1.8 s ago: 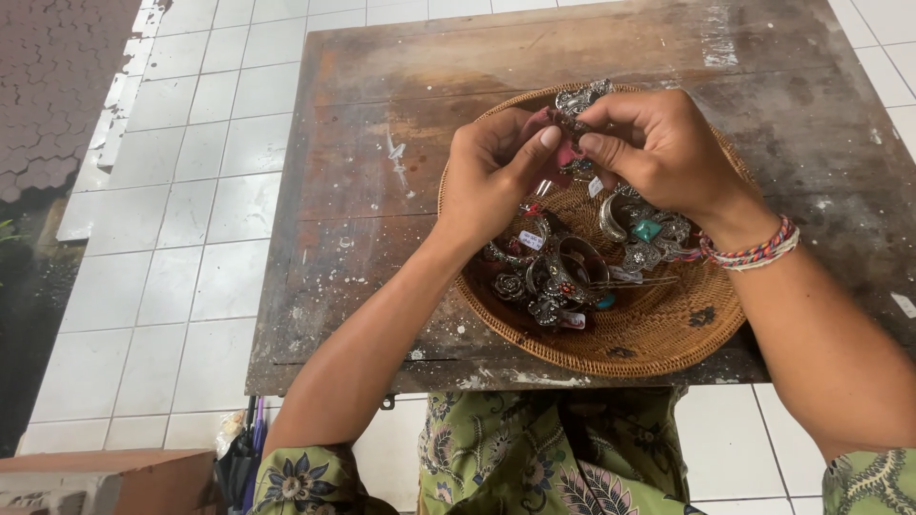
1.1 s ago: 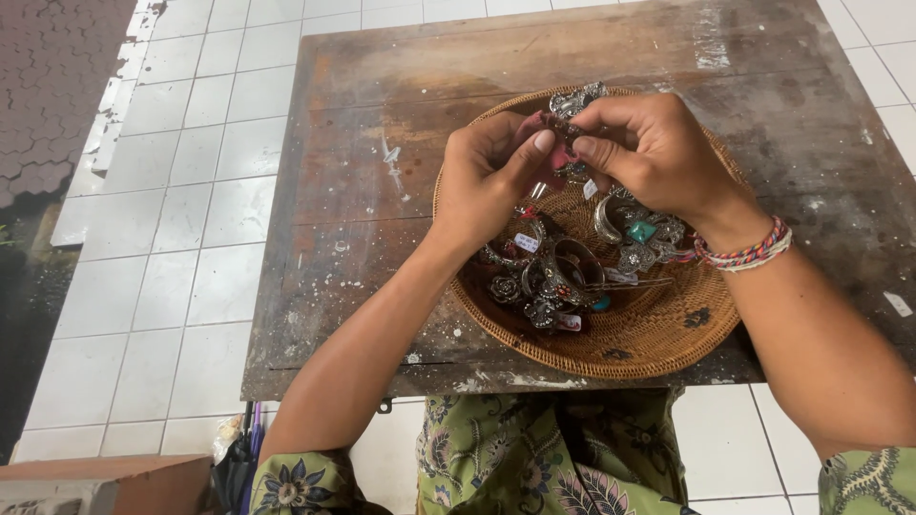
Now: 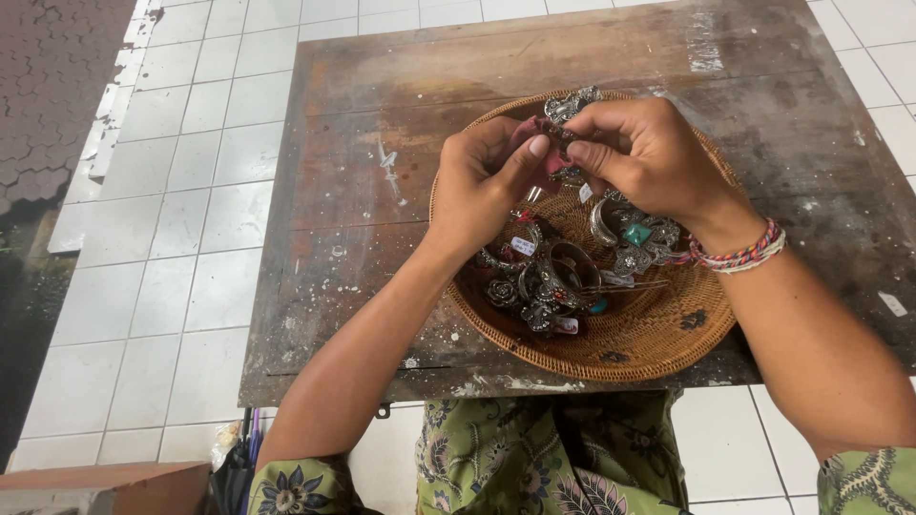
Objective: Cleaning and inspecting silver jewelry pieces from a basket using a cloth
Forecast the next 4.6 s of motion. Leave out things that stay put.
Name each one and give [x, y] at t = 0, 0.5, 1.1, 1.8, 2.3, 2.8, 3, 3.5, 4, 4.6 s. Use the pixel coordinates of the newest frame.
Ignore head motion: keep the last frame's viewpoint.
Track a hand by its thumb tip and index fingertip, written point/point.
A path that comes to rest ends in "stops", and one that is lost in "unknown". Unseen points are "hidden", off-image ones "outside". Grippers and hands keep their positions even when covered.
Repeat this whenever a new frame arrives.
maroon polishing cloth: [540, 154] [538, 155] [541, 151] [539, 159] [539, 169] [533, 157] [533, 166] [538, 165] [539, 167] [537, 173]
left hand: [549, 142]/[548, 156] [549, 141]/[548, 158] [530, 127]/[548, 124] [531, 126]/[551, 132] [542, 138]/[550, 140] [533, 127]/[539, 141] [534, 125]/[542, 145] [542, 137]/[549, 143] [544, 134]/[550, 151] [542, 131]/[545, 162]
right hand: [563, 151]/[560, 160] [561, 151]/[558, 160] [559, 158]/[558, 137] [560, 161]/[557, 149] [554, 172]/[554, 157] [554, 165]/[558, 167] [557, 161]/[561, 162] [561, 150]/[570, 165] [573, 123]/[576, 145] [553, 166]/[546, 154]

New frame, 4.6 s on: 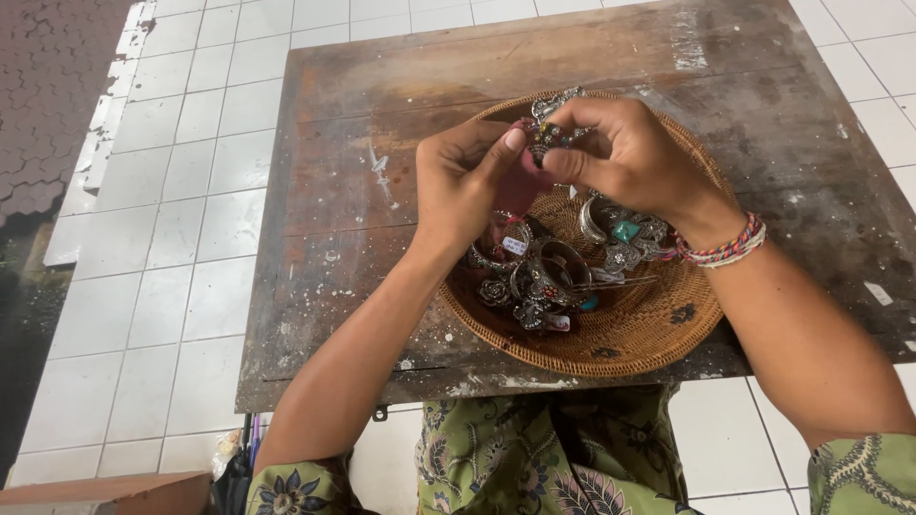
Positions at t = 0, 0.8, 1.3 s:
right hand: [539, 168]/[533, 156] [550, 148]/[546, 138] [538, 162]/[543, 175]

